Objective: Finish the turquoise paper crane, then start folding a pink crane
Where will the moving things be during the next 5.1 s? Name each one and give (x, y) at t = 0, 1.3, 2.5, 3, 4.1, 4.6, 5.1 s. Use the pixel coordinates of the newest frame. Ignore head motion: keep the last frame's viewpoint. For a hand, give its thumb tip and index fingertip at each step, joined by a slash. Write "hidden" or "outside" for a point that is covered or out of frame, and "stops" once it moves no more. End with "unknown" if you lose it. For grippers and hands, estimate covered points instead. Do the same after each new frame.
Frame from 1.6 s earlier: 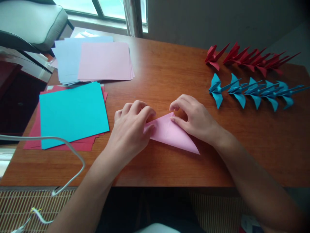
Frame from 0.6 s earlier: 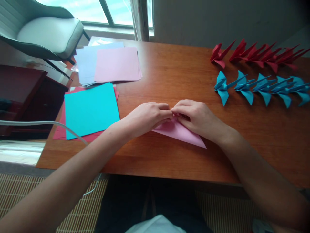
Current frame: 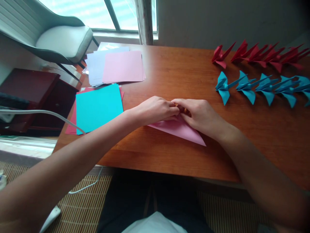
pink origami paper sheet: (178, 127) (178, 128) (170, 123) stops
left hand: (176, 119)/(173, 115) (171, 118)/(174, 117) (168, 140)/(172, 125) (175, 148)/(170, 124) (174, 147)/(169, 124) (171, 144)/(167, 124) (167, 144)/(162, 126)
right hand: (180, 113)/(172, 111) (180, 113)/(171, 111) (177, 133)/(168, 119) (177, 135)/(169, 120) (178, 135)/(169, 119) (178, 136)/(170, 122) (178, 136)/(169, 122)

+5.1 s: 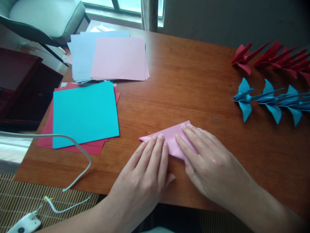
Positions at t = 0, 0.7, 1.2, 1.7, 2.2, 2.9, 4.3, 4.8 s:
left hand: (173, 170)/(168, 145) (165, 166)/(169, 146) (165, 171)/(164, 148) (162, 173)/(158, 148) (159, 176)/(157, 149) (157, 169)/(154, 146) (165, 190)/(158, 152) (175, 196)/(160, 149)
right hand: (187, 158)/(177, 139) (171, 159)/(169, 136) (173, 157)/(169, 135) (174, 158)/(169, 137) stops

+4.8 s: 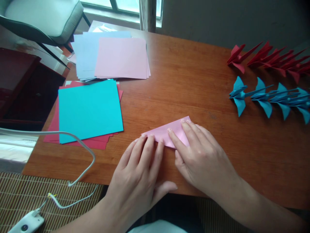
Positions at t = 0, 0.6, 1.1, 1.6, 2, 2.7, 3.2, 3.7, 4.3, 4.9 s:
pink origami paper sheet: (177, 135) (177, 135) (177, 134) (177, 134) (177, 134) (180, 134) (179, 134) (179, 134) (182, 134) (185, 139)
left hand: (177, 184)/(161, 142) (178, 203)/(172, 148) (194, 214)/(177, 154) (198, 199)/(178, 151) (193, 203)/(182, 155) (195, 204)/(189, 157) (196, 202)/(201, 158) (192, 188)/(209, 160) (199, 202)/(194, 159) (187, 190)/(185, 152)
right hand: (176, 150)/(170, 130) (175, 150)/(170, 130) (175, 150)/(170, 130) (176, 150)/(171, 130) (182, 149)/(175, 130) (199, 131)/(182, 126) (197, 132)/(183, 127) (195, 133)/(183, 128) (201, 120)/(190, 114) (193, 125)/(197, 126)

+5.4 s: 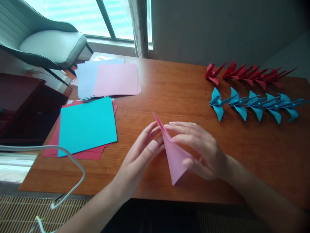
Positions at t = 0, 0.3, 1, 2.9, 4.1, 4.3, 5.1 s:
pink origami paper sheet: (175, 155) (173, 162) (177, 153) (181, 128) (184, 110) (185, 112) (185, 103)
left hand: (156, 141)/(162, 125) (155, 134)/(170, 126) (177, 153)/(175, 125) unknown
right hand: (181, 165)/(173, 145) (171, 196)/(155, 155) (176, 195)/(170, 132) (195, 115)/(194, 120) (205, 110)/(203, 116) (211, 111)/(208, 122) (210, 109)/(209, 112)

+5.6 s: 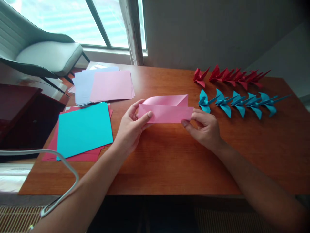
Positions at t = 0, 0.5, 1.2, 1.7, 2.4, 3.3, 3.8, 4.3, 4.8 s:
pink origami paper sheet: (165, 110) (167, 117) (170, 121) (170, 122) (170, 120) stops
left hand: (155, 112)/(149, 102) (158, 116)/(156, 113) (156, 114)/(154, 116) (156, 114)/(153, 118) (154, 113)/(151, 116) stops
right hand: (181, 124)/(182, 125) (184, 116)/(182, 110) (185, 114)/(186, 114) (187, 113)/(188, 114) (189, 112)/(191, 113) (191, 111)/(192, 112) stops

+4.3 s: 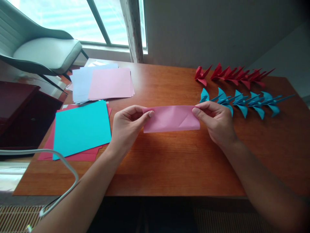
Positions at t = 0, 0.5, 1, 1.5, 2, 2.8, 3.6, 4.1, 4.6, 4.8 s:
pink origami paper sheet: (171, 119) (172, 118) (172, 119) (171, 119) (172, 119) (169, 122) (166, 128) (166, 128) (169, 129) (169, 129)
left hand: (155, 113)/(151, 112) (156, 112)/(151, 113) (155, 112)/(151, 113) (154, 112)/(150, 112) (155, 113)/(150, 112) (154, 115)/(150, 116) (151, 122)/(153, 114) (155, 124)/(160, 127) (164, 132)/(165, 127) (165, 132)/(165, 127)
right hand: (193, 110)/(194, 111) (192, 110)/(194, 110) (192, 110)/(194, 110) (191, 111)/(193, 111) (192, 111)/(193, 112) (187, 113)/(189, 114) (182, 121)/(182, 118) (171, 124)/(175, 124) (170, 132)/(173, 126) (170, 133)/(173, 127)

